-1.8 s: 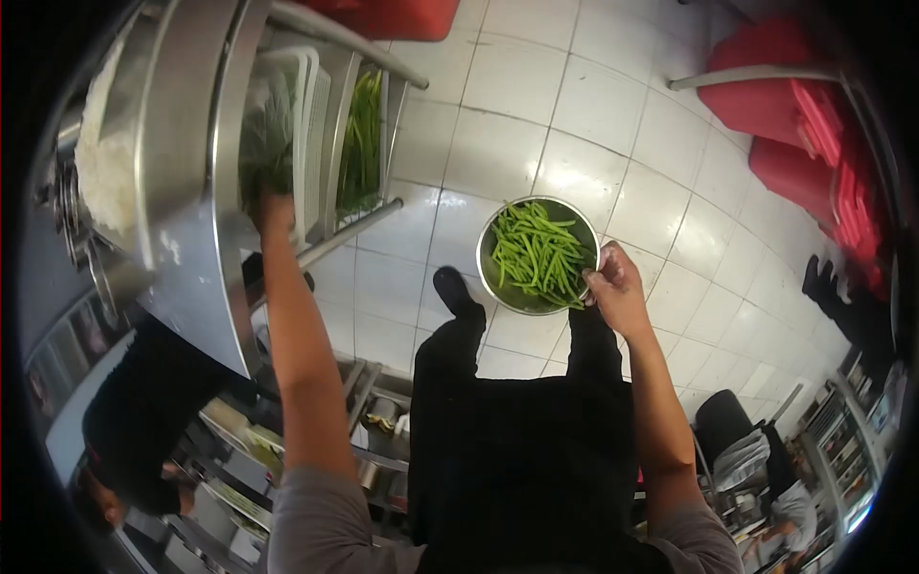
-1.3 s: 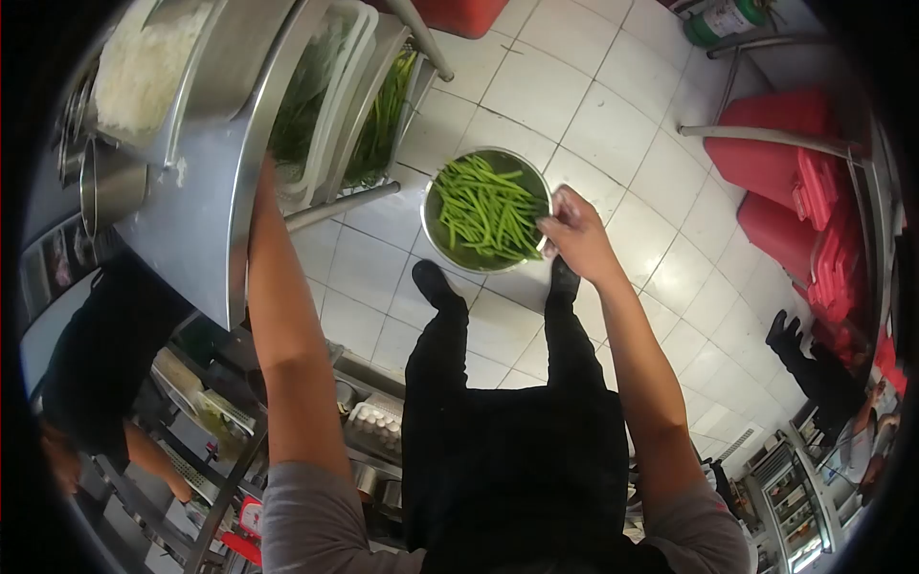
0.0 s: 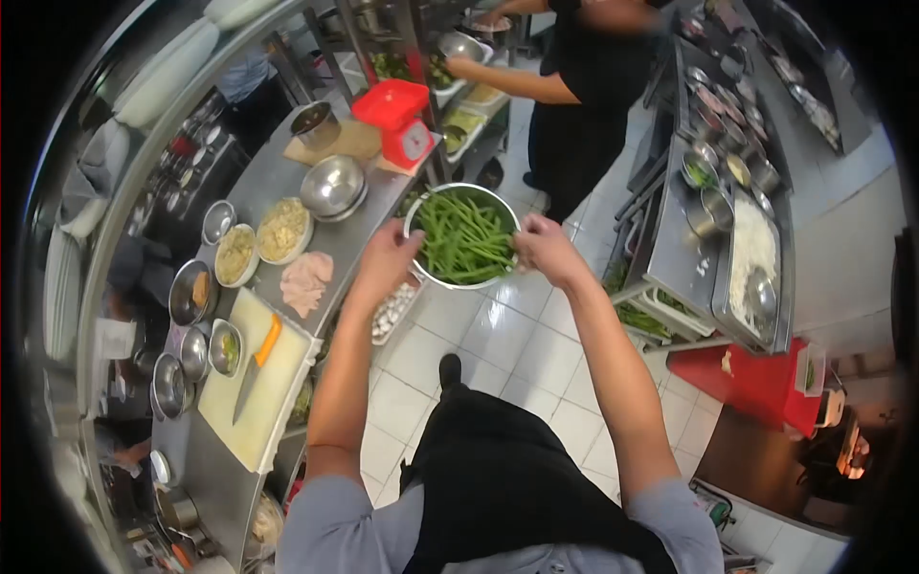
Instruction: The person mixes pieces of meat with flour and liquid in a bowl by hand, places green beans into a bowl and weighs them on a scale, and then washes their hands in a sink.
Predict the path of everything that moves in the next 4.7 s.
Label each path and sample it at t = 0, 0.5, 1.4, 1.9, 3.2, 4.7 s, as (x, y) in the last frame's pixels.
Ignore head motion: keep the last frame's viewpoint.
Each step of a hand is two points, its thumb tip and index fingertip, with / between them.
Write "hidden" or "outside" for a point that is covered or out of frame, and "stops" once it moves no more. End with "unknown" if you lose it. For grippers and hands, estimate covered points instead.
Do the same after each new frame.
steel bowl of green beans: (461, 235) (389, 86) (383, 99) (371, 103) (669, 417) (337, 423)
left hand: (417, 225)/(411, 226) (361, 87)/(363, 89) (354, 94)/(346, 108) (343, 95)/(342, 103) (663, 288)/(663, 281) (322, 433)/(320, 439)
right hand: (526, 249)/(533, 249) (489, 202)/(492, 203) (570, 283)/(574, 283) (563, 258)/(566, 261) (671, 439)/(674, 441) (381, 403)/(388, 397)

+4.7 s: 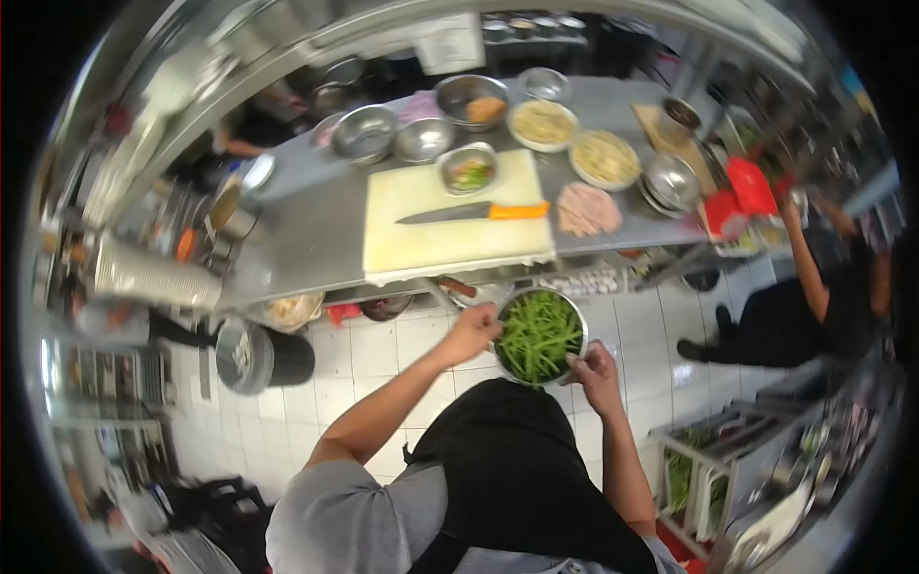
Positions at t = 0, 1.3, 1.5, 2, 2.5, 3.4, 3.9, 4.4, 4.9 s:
steel bowl of green beans: (540, 336) (288, 167) (288, 167) (288, 167) (288, 167) hidden hidden hidden hidden
left hand: (500, 323)/(491, 325) (360, 168)/(359, 160) (419, 160)/(420, 151) (292, 78)/(316, 64) (372, 128)/(380, 124) (752, 356)/(747, 357) (803, 384)/(804, 378) (790, 356)/(786, 347) (844, 342)/(843, 342)
right hand: (574, 357)/(581, 359) (582, 368)/(579, 368) (623, 419)/(620, 418) (644, 434)/(642, 434) (648, 454)/(644, 452) (785, 444)/(777, 438) (819, 493)/(819, 486) (860, 465)/(859, 461) unknown

